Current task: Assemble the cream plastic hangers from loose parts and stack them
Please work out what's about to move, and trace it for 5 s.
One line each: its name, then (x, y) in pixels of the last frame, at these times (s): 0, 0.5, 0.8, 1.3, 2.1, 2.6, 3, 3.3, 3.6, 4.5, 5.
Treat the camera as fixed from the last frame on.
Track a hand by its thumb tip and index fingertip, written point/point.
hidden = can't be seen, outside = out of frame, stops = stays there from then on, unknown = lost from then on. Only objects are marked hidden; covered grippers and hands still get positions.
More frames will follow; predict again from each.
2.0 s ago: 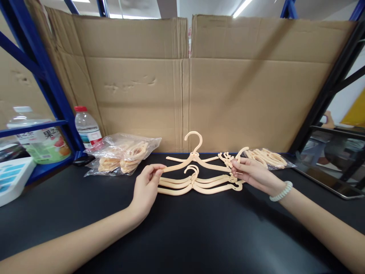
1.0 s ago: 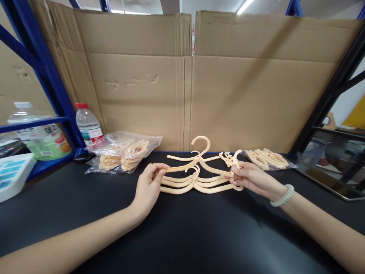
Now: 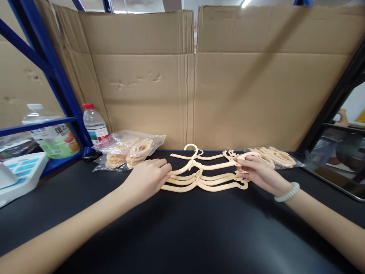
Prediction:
cream plastic hanger: (192, 163) (194, 183) (196, 189) (195, 184) (196, 181) stops
curved cream hanger end piece: (246, 156) (247, 183) (248, 190) (243, 184) (243, 180) (243, 181) (240, 179) (249, 177) stops
left hand: (171, 174)/(168, 178) (162, 187)/(160, 193) (160, 191)/(163, 199) (159, 185)/(166, 191) (189, 200)/(187, 175) stops
right hand: (237, 160)/(236, 160) (248, 180)/(245, 179) (249, 190)/(250, 187) (244, 182)/(248, 182) (244, 191)/(230, 166) (240, 187)/(232, 174) (236, 183)/(227, 168) (214, 199)/(206, 176) (218, 190)/(209, 173) (221, 185)/(211, 173) (220, 185)/(211, 172)

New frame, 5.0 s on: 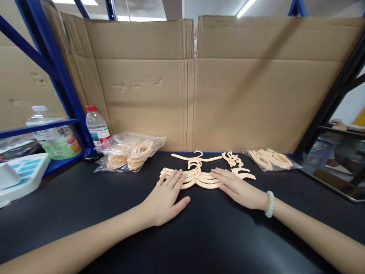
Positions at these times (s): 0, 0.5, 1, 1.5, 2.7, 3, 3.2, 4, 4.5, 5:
cream plastic hanger: (197, 158) (197, 158) (197, 158) (197, 158) (198, 156) (194, 138) (192, 148) (195, 172) (193, 171) (190, 168)
curved cream hanger end piece: hidden hidden hidden hidden hidden hidden hidden (235, 159) (238, 158) (245, 152)
right hand: (219, 185)/(210, 174) (219, 185)/(210, 174) (219, 186)/(210, 175) (219, 187)/(210, 174) (224, 179)/(216, 177) (235, 163)/(228, 160) (245, 156)/(239, 155) (237, 161)/(229, 161) (237, 156)/(233, 156) (252, 147)/(250, 146)

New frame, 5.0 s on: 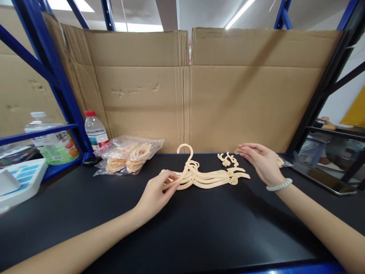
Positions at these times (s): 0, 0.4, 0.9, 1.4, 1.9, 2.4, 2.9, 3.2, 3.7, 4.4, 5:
cream plastic hanger: (188, 169) (188, 168) (188, 169) (188, 170) (190, 172) (194, 174) (194, 175) (189, 170) (181, 161) (191, 184) (193, 186)
curved cream hanger end piece: (238, 152) (222, 155) (232, 151) (232, 160) (229, 166) (227, 167) (228, 165) (230, 161) (237, 160) (237, 186) (240, 186)
left hand: (177, 183)/(177, 183) (177, 182)/(176, 181) (177, 182)/(177, 182) (177, 182)/(177, 182) (178, 183)/(178, 182) (177, 184)/(177, 183) (178, 185)/(178, 184) (177, 184)/(177, 183) (174, 177)/(174, 176) (171, 193)/(175, 194) (174, 191)/(184, 185)
right hand: (244, 147)/(243, 147) (229, 161)/(228, 156) (228, 166)/(229, 163) (226, 171)/(227, 173) (225, 173)/(228, 177) (224, 178)/(227, 179) (222, 176)/(228, 178) (221, 174)/(228, 176) (232, 161)/(226, 161) (238, 185)/(237, 186) (233, 178)/(229, 172)

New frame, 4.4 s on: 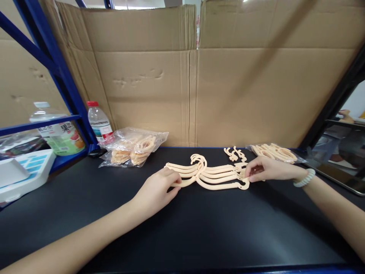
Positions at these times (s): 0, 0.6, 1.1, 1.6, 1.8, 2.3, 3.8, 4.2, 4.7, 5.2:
cream plastic hanger: (200, 175) (200, 175) (200, 170) (201, 166) (202, 165) stops
cream plastic hanger: (197, 177) (199, 179) (199, 174) (200, 169) (201, 168) (202, 167) stops
stack of cream plastic hangers: (201, 170) (201, 170) (202, 165) (203, 161) stops
curved cream hanger end piece: (246, 181) (249, 181) (253, 175) (252, 171) (252, 170) (252, 168) (255, 167) (255, 168) (246, 170) (246, 170)
left hand: (176, 186)/(180, 187) (179, 185)/(190, 178) (182, 183)/(190, 172) (189, 184)/(191, 166) (191, 187)/(195, 167) (193, 189)/(194, 170) (203, 175)/(196, 155) (199, 174)/(196, 160) (188, 186)/(194, 172) (187, 187)/(194, 175)
right hand: (248, 181)/(246, 181) (241, 173)/(237, 166) (220, 182)/(214, 166) (220, 175)/(215, 162) (220, 174)/(216, 161) (221, 172)/(216, 159) (225, 172)/(218, 161) (225, 172)/(218, 161) (240, 155)/(233, 153) (246, 155)/(241, 156)

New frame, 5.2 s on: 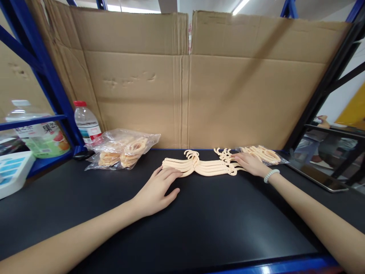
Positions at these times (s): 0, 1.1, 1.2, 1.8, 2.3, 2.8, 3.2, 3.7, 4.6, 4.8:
curved cream hanger end piece: hidden hidden hidden (221, 155) (219, 155) (219, 153) (218, 150) (203, 157) (159, 173) (156, 172)
left hand: (177, 189)/(184, 177) (177, 189)/(185, 180) (177, 189)/(185, 180) (177, 190)/(184, 181) (177, 190)/(185, 181) (177, 190)/(185, 181) (177, 190)/(185, 180) (192, 191)/(194, 180) (180, 176)/(173, 183) (179, 177)/(174, 181)
right hand: (235, 157)/(231, 158) (231, 158)/(226, 158) (229, 158)/(225, 158) (226, 158)/(219, 159) (222, 159)/(218, 161) (221, 158)/(220, 162) (227, 151)/(224, 153) (218, 155)/(218, 154) (208, 177)/(206, 175) (207, 177)/(208, 178)

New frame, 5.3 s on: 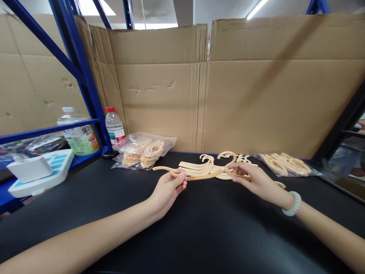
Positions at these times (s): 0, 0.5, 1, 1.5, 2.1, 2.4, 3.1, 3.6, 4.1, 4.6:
cream plastic hanger: (225, 170) (232, 170) (231, 173) (230, 174) (226, 174) (225, 173) (227, 162) (219, 174) (216, 186) (215, 185)
curved cream hanger end piece: (279, 184) (278, 183) (277, 182) (277, 180) (279, 187) (281, 190) (285, 193) (286, 192) (280, 189) (280, 189)
curved cream hanger end piece: (169, 170) (175, 167) (176, 166) (175, 167) (172, 167) (170, 166) (170, 172) (167, 188) (160, 195) (162, 189)
left hand: (190, 174)/(185, 176) (189, 173)/(185, 174) (190, 174)/(185, 175) (189, 182)/(182, 177) (186, 179)/(179, 176) (187, 179)/(177, 175) (186, 175)/(186, 175) (207, 219)/(225, 211) (206, 224)/(214, 197) (206, 223)/(215, 197)
right hand: (233, 177)/(230, 174) (236, 175)/(236, 179) (237, 177)/(233, 177) (235, 178)/(232, 181) (234, 181)/(228, 179) (232, 181)/(228, 179) (233, 173)/(229, 168) (229, 184)/(225, 183) (230, 193)/(229, 195) (229, 193)/(228, 195)

